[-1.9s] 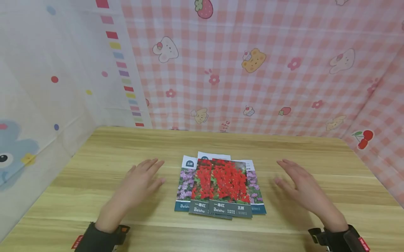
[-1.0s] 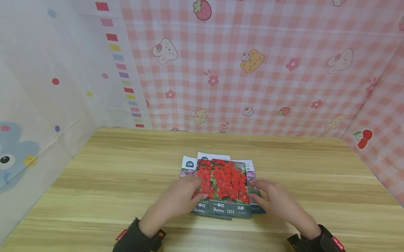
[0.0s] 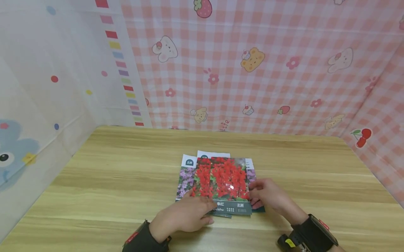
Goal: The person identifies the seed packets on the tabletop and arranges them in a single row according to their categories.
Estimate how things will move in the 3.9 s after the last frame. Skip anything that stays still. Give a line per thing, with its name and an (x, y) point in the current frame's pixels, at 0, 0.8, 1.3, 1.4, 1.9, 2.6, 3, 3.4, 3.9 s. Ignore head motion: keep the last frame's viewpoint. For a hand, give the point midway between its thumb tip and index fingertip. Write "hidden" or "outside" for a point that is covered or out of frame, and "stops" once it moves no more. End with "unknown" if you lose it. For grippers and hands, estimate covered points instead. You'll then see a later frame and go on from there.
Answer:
red flower seed packet: (230, 185) (230, 184) (227, 177) (225, 176) (221, 176) (210, 172) (200, 168) (189, 168) (168, 168)
left hand: (215, 211) (210, 197) (203, 190) (203, 190) (201, 190) (192, 181) (183, 177) (172, 175) (151, 176)
right hand: (244, 188) (245, 190) (244, 184) (243, 184) (239, 185) (231, 182) (222, 179) (208, 184) (191, 191)

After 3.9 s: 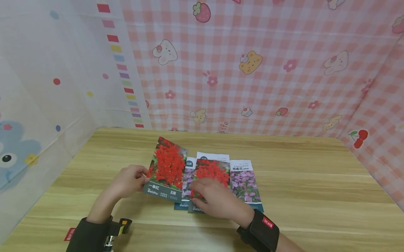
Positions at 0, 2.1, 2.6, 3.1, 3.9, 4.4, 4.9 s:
red flower seed packet: (167, 169) hidden hidden (129, 180) stops
right hand: (190, 191) (150, 212) (149, 213) (156, 206) (187, 179) (206, 175) (222, 173)

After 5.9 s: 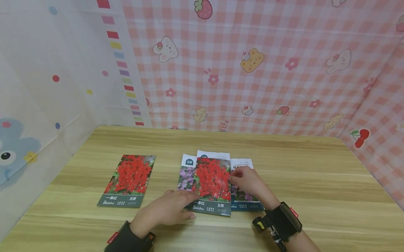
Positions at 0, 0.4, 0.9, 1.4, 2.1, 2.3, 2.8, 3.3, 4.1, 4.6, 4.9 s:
red flower seed packet: (211, 185) (211, 185) (212, 184) (212, 184) (212, 182) (211, 181) (208, 176) (205, 175) (195, 169) (186, 167) (177, 166)
left hand: (198, 203) (197, 205) (197, 206) (198, 205) (193, 195) (191, 192) (188, 187) (184, 180) (176, 170) (169, 167) (161, 166)
right hand: (227, 176) (227, 176) (227, 178) (226, 179) (227, 177) (228, 176) (224, 172) (220, 169) (213, 167) (206, 171) (200, 176)

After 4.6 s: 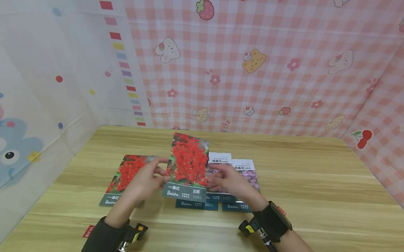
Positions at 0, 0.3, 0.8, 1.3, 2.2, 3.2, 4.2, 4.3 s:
red flower seed packet: (187, 167) (179, 166) (167, 167) (158, 169) (170, 180) stops
purple flower seed packet: (197, 205) (197, 205) (197, 205) (188, 181) (208, 171) stops
purple flower seed packet: (219, 162) (219, 162) (219, 162) (215, 176) (234, 170) stops
purple flower seed packet: (249, 178) (249, 178) (249, 178) (247, 186) (264, 183) stops
left hand: (170, 167) (163, 166) (151, 168) (143, 169) (153, 177) (155, 179) (168, 192) (168, 191)
right hand: (208, 171) (201, 177) (190, 192) (183, 203) (202, 192) (188, 206) stops

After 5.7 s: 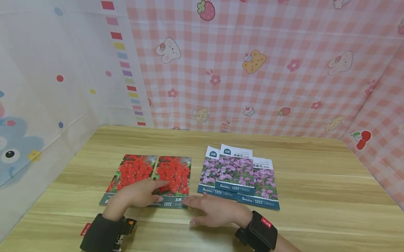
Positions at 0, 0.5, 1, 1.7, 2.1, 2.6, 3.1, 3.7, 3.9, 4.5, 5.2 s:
purple flower seed packet: (236, 169) (236, 169) (236, 169) (236, 169) (236, 169) (236, 169) (236, 169) (235, 169) (236, 169) (244, 167) (259, 164)
purple flower seed packet: (265, 183) (265, 183) (265, 183) (265, 183) (265, 183) (265, 183) (265, 183) (265, 180) (267, 180) (273, 178) (286, 177)

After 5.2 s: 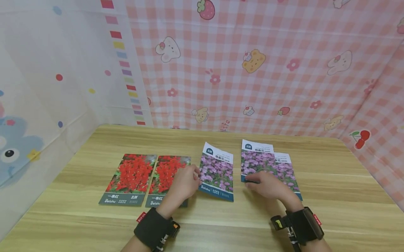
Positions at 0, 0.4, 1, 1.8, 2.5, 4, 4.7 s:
purple flower seed packet: (217, 172) (216, 176) (216, 181) (213, 181) (212, 182) (211, 182) (212, 175)
left hand: (201, 175) (200, 179) (199, 190) (195, 187) (199, 187) (201, 185) (220, 186)
right hand: (242, 179) (238, 178) (226, 185) (223, 187) (222, 187) (226, 181) (245, 168)

